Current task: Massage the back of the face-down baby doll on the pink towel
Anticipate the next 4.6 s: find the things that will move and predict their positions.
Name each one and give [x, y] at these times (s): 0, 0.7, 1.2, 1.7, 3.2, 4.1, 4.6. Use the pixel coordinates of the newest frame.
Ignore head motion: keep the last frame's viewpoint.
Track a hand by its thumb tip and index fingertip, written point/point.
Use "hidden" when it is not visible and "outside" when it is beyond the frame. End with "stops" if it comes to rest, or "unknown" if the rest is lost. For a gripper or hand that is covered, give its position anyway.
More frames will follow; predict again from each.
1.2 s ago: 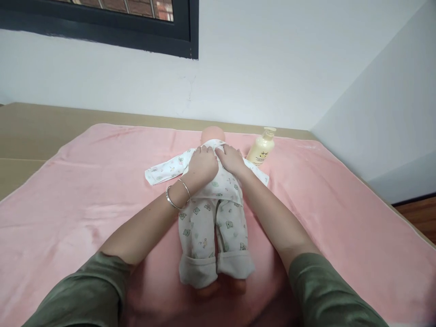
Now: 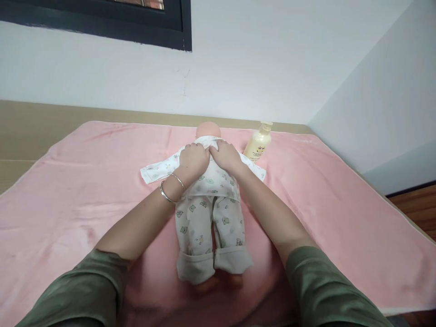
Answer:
left hand: [206, 149]/[201, 152] [206, 150]/[203, 155] [201, 144]/[200, 150] [199, 145]/[201, 147] [198, 147]/[202, 144] [219, 156]/[221, 143] [227, 105]/[241, 109]
right hand: [212, 145]/[214, 148] [211, 145]/[216, 146] [209, 156]/[210, 149] [208, 146]/[212, 139] [210, 146]/[210, 134] [225, 135]/[215, 119] [250, 133]/[257, 111]

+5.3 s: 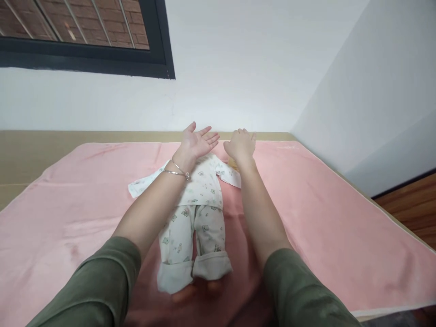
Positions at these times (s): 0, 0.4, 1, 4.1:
left hand: [198, 122]/[214, 125] [169, 134]/[183, 130] [157, 128]/[177, 129] unknown
right hand: [229, 139]/[233, 133] [230, 141]/[233, 133] [195, 131]/[199, 116] unknown

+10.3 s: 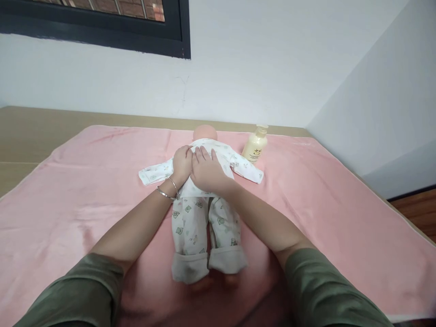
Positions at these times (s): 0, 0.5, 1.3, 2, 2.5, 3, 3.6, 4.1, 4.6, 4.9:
left hand: [189, 150]/[195, 150] [190, 150]/[196, 148] [191, 150]/[196, 148] [191, 149]/[196, 147] [199, 147]/[196, 144] [202, 150]/[201, 151] stops
right hand: [193, 167]/[193, 150] [199, 162]/[209, 147] [199, 162]/[210, 147] [205, 148]/[207, 139] [208, 149]/[214, 150] [207, 149]/[213, 149] [207, 147]/[213, 147] [209, 145]/[213, 146] [207, 149]/[212, 150] [208, 147]/[212, 150]

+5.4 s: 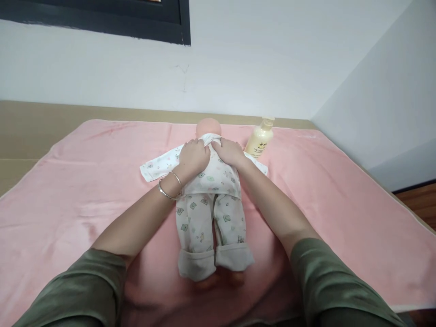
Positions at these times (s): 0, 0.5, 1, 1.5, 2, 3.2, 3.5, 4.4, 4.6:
right hand: [211, 140]/[216, 143] [213, 140]/[216, 148] [210, 141]/[215, 146] [208, 145]/[212, 144] [211, 141]/[217, 145] [211, 144]/[215, 151] [210, 146]/[212, 152] [214, 140]/[218, 148] [211, 147]/[214, 146]

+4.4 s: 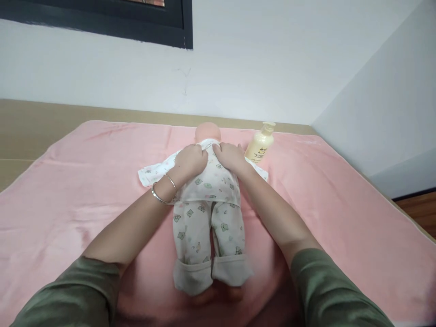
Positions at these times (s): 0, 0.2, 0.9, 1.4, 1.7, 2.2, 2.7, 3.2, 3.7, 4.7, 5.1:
right hand: [214, 144]/[217, 152] [210, 150]/[213, 150] [209, 150]/[212, 150] [209, 148]/[215, 150] [209, 148]/[212, 149] [212, 144]/[217, 149] [210, 151]/[213, 151] [209, 151]/[215, 151] [210, 147]/[215, 152] [211, 148]/[214, 153] [210, 152]/[213, 154]

